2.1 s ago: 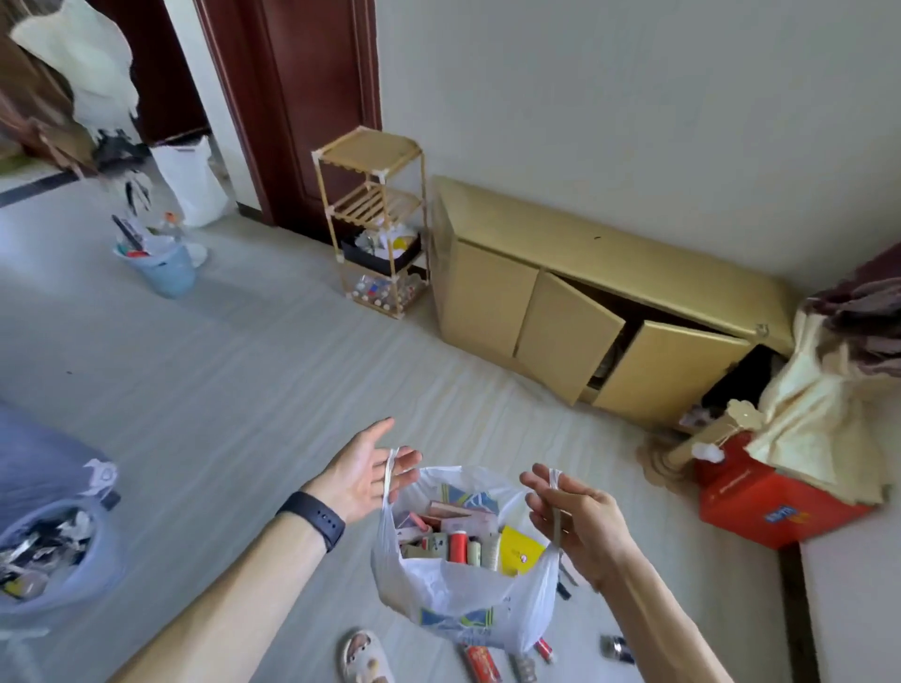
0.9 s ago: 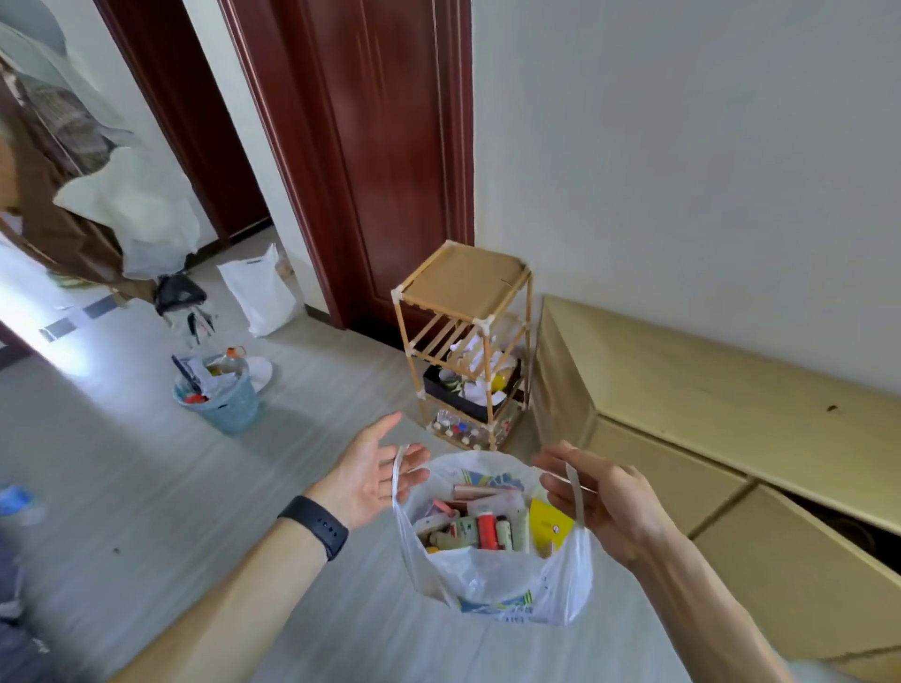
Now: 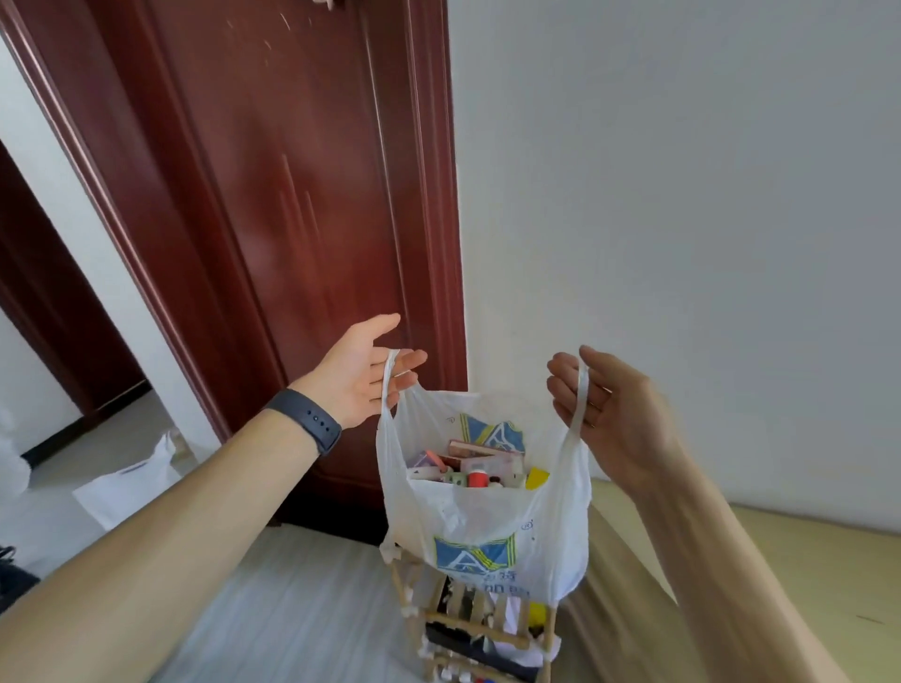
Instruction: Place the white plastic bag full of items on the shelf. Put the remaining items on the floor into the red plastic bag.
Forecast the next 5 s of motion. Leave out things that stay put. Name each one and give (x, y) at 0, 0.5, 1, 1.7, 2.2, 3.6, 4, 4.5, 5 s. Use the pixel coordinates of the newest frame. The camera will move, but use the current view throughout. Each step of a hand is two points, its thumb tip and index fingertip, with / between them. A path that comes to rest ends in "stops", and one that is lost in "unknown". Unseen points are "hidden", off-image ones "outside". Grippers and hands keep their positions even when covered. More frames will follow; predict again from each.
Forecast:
white plastic bag of items: (484, 496) (445, 431) (426, 432) (447, 462) (454, 468) (458, 488) (549, 554) hidden hidden
left hand: (404, 319)/(420, 355) (392, 407)/(377, 389) (422, 429)/(428, 396) (454, 427)/(446, 417) (454, 487)/(453, 480) (491, 486)/(512, 447) outside unknown
right hand: (580, 354)/(555, 361) (537, 422)/(531, 426) (482, 440)/(545, 421) (501, 449)/(508, 460) (478, 479)/(481, 470) (524, 532)/(556, 524) outside unknown

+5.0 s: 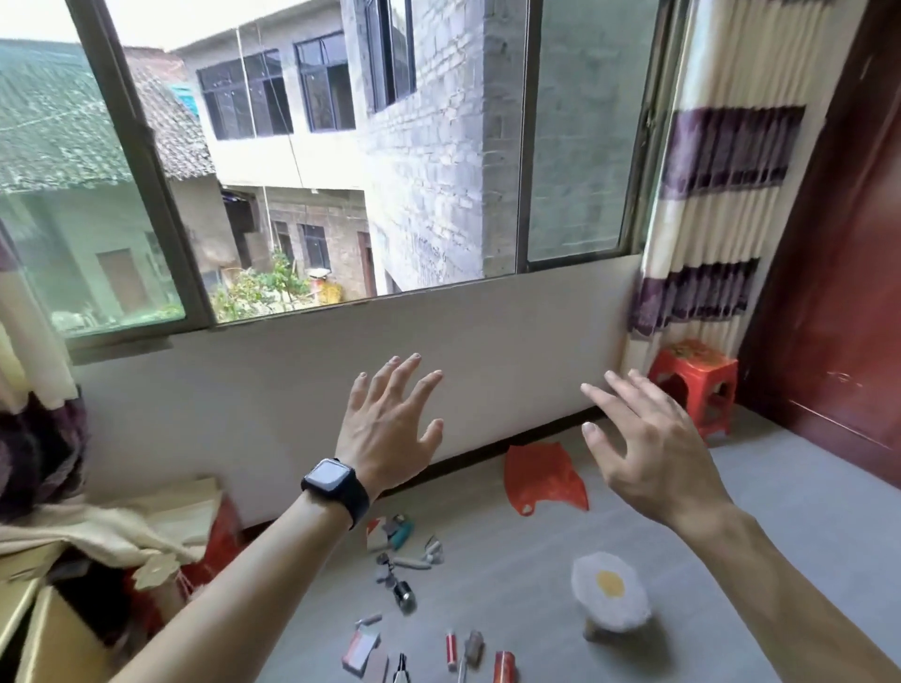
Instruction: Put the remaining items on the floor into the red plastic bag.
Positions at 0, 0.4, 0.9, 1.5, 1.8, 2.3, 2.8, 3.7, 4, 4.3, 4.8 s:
red plastic bag: (543, 476) (543, 476) (543, 476) (543, 476) (543, 476) (543, 476) (543, 476) (479, 464) (474, 470) (491, 469) (493, 460)
left hand: (442, 418)/(439, 364) (479, 381)/(474, 352) (490, 383)/(484, 367) (496, 378)/(490, 374) (501, 379)/(494, 377) (525, 400)/(516, 401) (530, 466)/(519, 464) (467, 482)/(469, 487) (456, 471)/(459, 475) (468, 469)/(467, 469) (473, 459)/(475, 459)
right hand: (593, 427)/(586, 390) (572, 375)/(568, 359) (556, 375)/(552, 365) (537, 374)/(535, 373) (536, 377)/(534, 378) (549, 396)/(546, 398) (556, 465)/(555, 464) (496, 469)/(491, 466) (491, 459)/(487, 460) (495, 438)/(492, 441) (498, 435)/(496, 436)

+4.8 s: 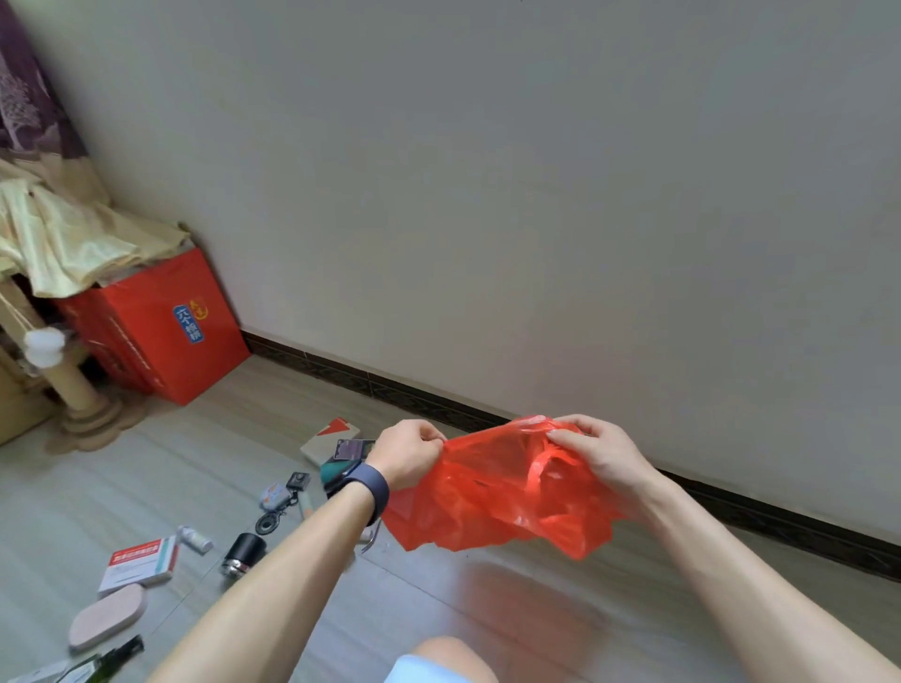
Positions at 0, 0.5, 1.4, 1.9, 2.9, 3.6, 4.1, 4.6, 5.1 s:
red plastic bag: (500, 489) (520, 518) (549, 563) (557, 574) (553, 602) (537, 550) stops
left hand: (436, 441)/(446, 449) (458, 401)/(466, 416) (499, 549)/(517, 512) (500, 555)/(528, 498) (487, 563)/(512, 528) (504, 561)/(515, 534) (374, 511)/(375, 455) (123, 621)/(116, 550) (234, 588)/(233, 540)
right hand: (545, 435)/(542, 435) (597, 475)/(583, 458) (624, 580)/(624, 538) (622, 628)/(614, 581) (619, 624)/(604, 538) (531, 568)/(526, 545) (464, 501)/(453, 469) (289, 530)/(282, 496) (353, 571)/(345, 545)

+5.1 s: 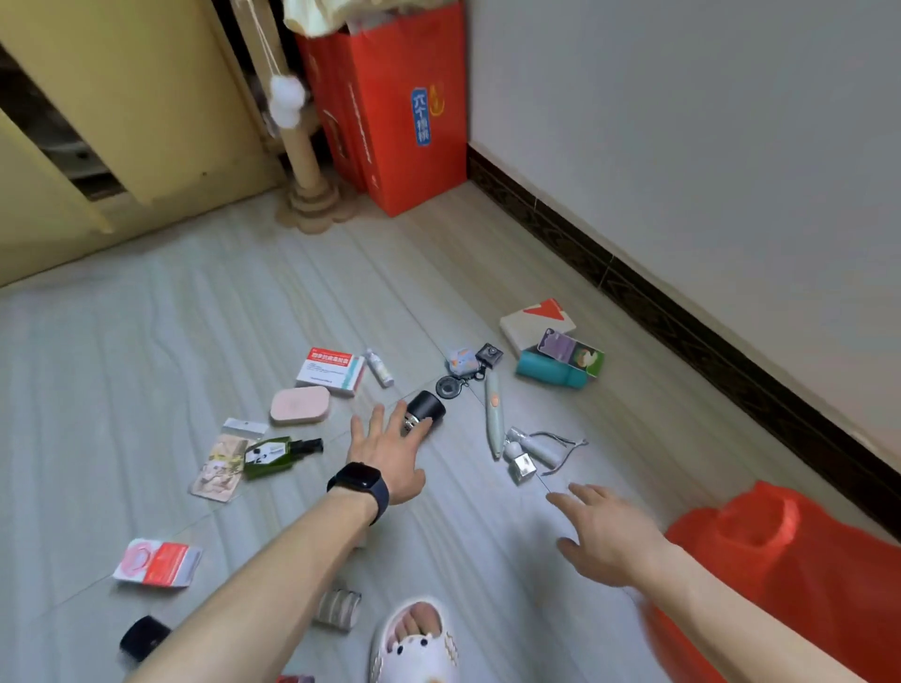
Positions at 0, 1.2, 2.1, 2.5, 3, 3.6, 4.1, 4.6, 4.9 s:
black jar with silver rim: (424, 411) (644, 476) (758, 620) (746, 617) stops
small clear bottle with white round cap: (520, 463) (848, 661) (790, 663) hidden hidden hidden hidden (792, 664) (792, 664)
small white tube: (535, 448) (862, 625) (806, 638) hidden hidden hidden (813, 656) stops
mint green pen-shaped device: (494, 413) (494, 413) (494, 413) (494, 413) (494, 413) (494, 413) (479, 464) (518, 474) (757, 507)
metal cuticle nippers: (563, 449) (563, 449) (563, 449) (563, 449) (563, 449) (563, 449) (531, 501) (671, 593) outside
left hand: (417, 467)/(426, 411) (659, 540)/(699, 459) (760, 620)/(784, 588) (774, 558)/(788, 521) (465, 448)/(461, 392) (503, 434)/(489, 391) (456, 491)/(462, 464) (498, 497)/(504, 485) (744, 518)/(755, 501)
right hand: (557, 532)/(547, 485) (810, 659)/(817, 655) (792, 663)/(807, 621) (847, 644)/(828, 586) (628, 515)/(613, 452) (573, 494)/(554, 451) (542, 551)/(559, 515) (657, 585)/(674, 573) outside

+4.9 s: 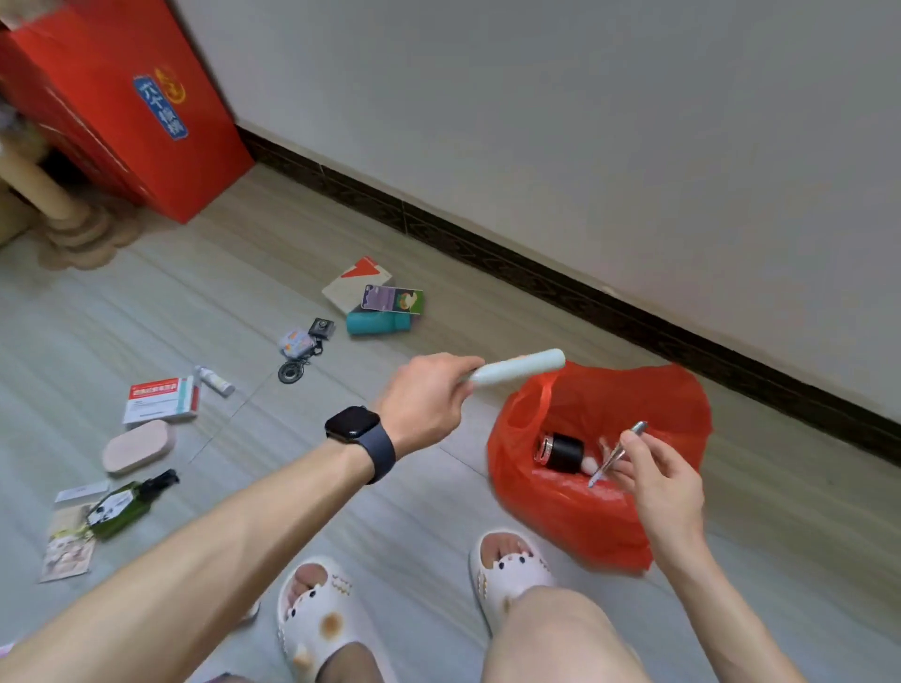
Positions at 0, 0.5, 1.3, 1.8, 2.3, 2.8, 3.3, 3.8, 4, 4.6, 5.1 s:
mint green pen-shaped device: (512, 369) (584, 423) stops
metal cuticle nippers: (618, 452) (635, 464) (618, 445) hidden hidden hidden hidden hidden hidden hidden hidden
teal bottle: (377, 323) (377, 323) (377, 323) (377, 323) (377, 323) (377, 323) (368, 397) (492, 427) (599, 489) (628, 426) (628, 426)
small pale blue packet: (296, 344) (296, 344) (296, 344) (296, 344) (296, 344) (296, 344) (303, 414) (358, 383) (482, 382) (580, 433) (580, 433)
black round keychain: (291, 372) (291, 372) (291, 372) (291, 372) (291, 372) (291, 372) (317, 418) (305, 444) (300, 455) stops
left hand: (471, 380)/(483, 365) (570, 413)/(588, 402) (541, 464)/(541, 426) (423, 392)/(418, 353) (235, 395)/(223, 360) (317, 363)/(301, 326) (295, 426)/(307, 413) (362, 386)/(368, 366) (491, 387)/(496, 368) (562, 426)/(560, 406) (519, 394)/(519, 385)
right hand: (621, 435)/(619, 439) (632, 448)/(645, 446) (599, 482)/(610, 446) (498, 401)/(488, 358) (337, 367)/(328, 326) (372, 349)/(362, 312) (366, 407)/(364, 376) (480, 437)/(485, 431) (590, 485)/(588, 486) (628, 436)/(638, 429) (710, 410)/(703, 415)

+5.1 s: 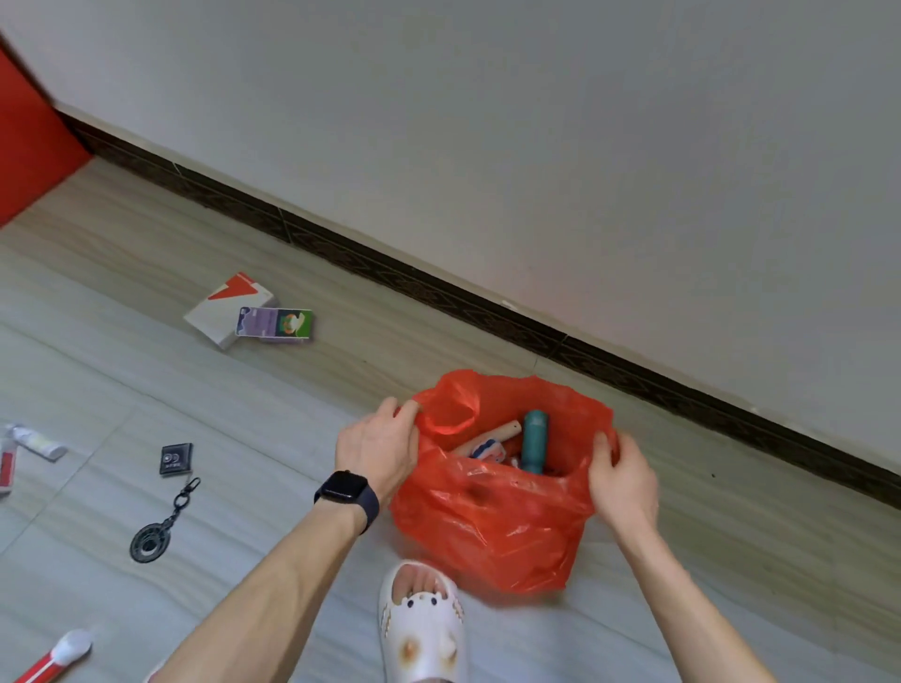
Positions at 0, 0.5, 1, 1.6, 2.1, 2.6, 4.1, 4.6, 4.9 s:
red plastic bag: (500, 476) (505, 500) (386, 483) stops
small dark square packet: (176, 459) (176, 459) (176, 459) (176, 459) (176, 459) (147, 517) hidden hidden hidden
purple and green box: (276, 324) (276, 324) (276, 324) (276, 324) (276, 324) (266, 374) (529, 490) (495, 507) (482, 514)
left hand: (412, 433)/(412, 422) (409, 537)/(415, 488) (194, 478)/(213, 393) outside (149, 551)/(177, 456) (148, 547)/(154, 508) (449, 497)/(473, 461) (399, 512)/(432, 450) (384, 495)/(393, 433)
right hand: (603, 434)/(598, 437) (607, 546)/(619, 531) (346, 533)/(324, 488) (148, 485)/(107, 444) (272, 388)/(259, 355) (257, 394)/(259, 362) (529, 487)/(541, 450) (503, 548)/(496, 483) (453, 514)/(443, 463)

